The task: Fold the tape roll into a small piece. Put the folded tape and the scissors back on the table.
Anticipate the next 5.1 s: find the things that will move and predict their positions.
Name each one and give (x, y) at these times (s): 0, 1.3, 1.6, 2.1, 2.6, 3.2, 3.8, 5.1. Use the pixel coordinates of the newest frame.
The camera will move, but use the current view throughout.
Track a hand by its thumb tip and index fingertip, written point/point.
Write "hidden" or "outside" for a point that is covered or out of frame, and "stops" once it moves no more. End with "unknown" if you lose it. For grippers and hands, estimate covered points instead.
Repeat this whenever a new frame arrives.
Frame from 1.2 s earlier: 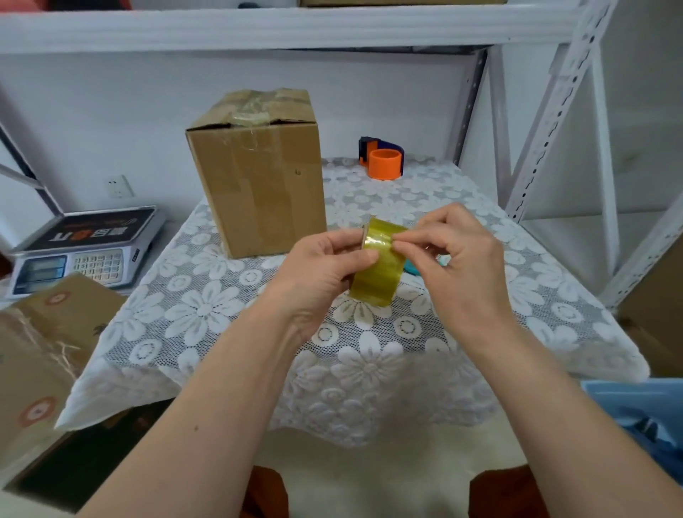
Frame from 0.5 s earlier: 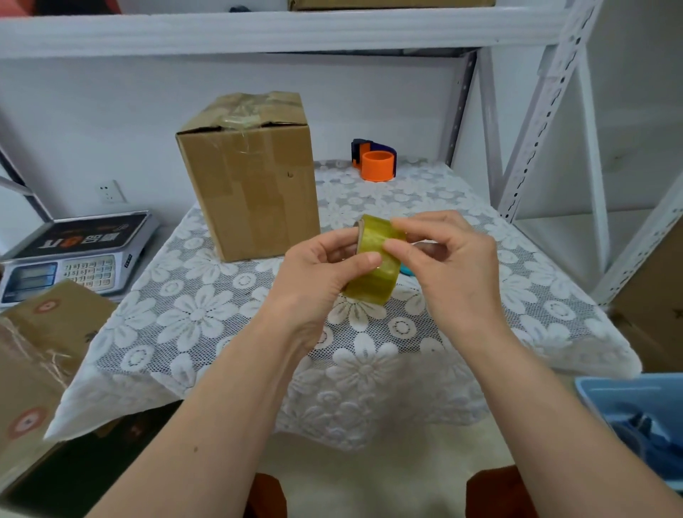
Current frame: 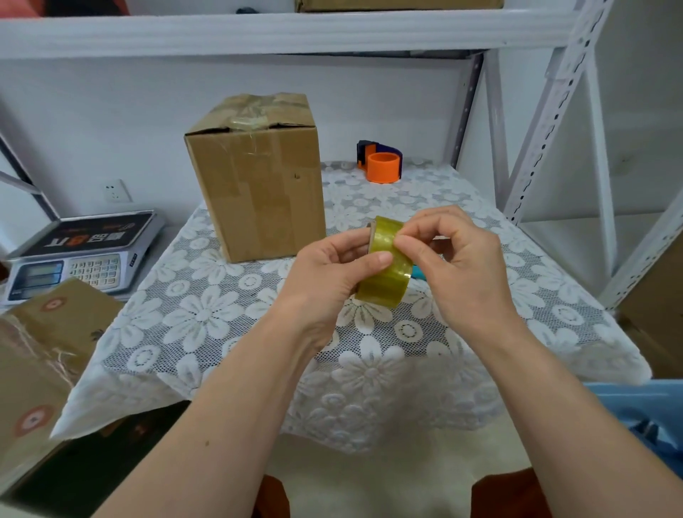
yellow tape roll: (385, 263) (378, 270) (374, 263) (389, 270) (417, 248) (425, 177) (431, 152) (432, 173)
small teal oval cutter: (416, 272) (416, 272) (416, 272) (416, 272) (416, 272) (416, 272) (416, 272) (423, 253)
left hand: (392, 265)/(390, 239) (394, 282)/(383, 243) (388, 276)/(383, 238) (395, 276)/(396, 244) (424, 244)/(424, 221) (427, 169)/(424, 161) (390, 179)/(386, 176) (345, 223)/(359, 233)
right hand: (390, 239)/(395, 233) (380, 240)/(382, 241) (382, 242)/(383, 234) (401, 238)/(405, 223) (426, 213)/(428, 212) (431, 180)/(429, 179) (432, 161)/(433, 159) (422, 260)/(425, 268)

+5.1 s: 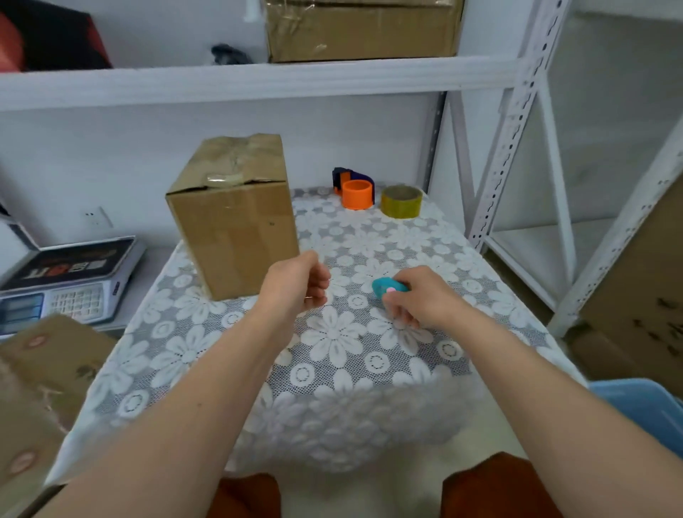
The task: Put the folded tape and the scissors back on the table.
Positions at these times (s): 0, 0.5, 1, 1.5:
small teal oval cutter: (390, 287) (426, 237) (431, 207) (427, 208)
left hand: (316, 268)/(328, 279) (337, 256)/(353, 253) (349, 224)/(364, 218) (341, 249)/(362, 240)
right hand: (389, 294)/(391, 302) (430, 244)/(418, 249) (439, 214)/(437, 203) (413, 229)/(407, 227)

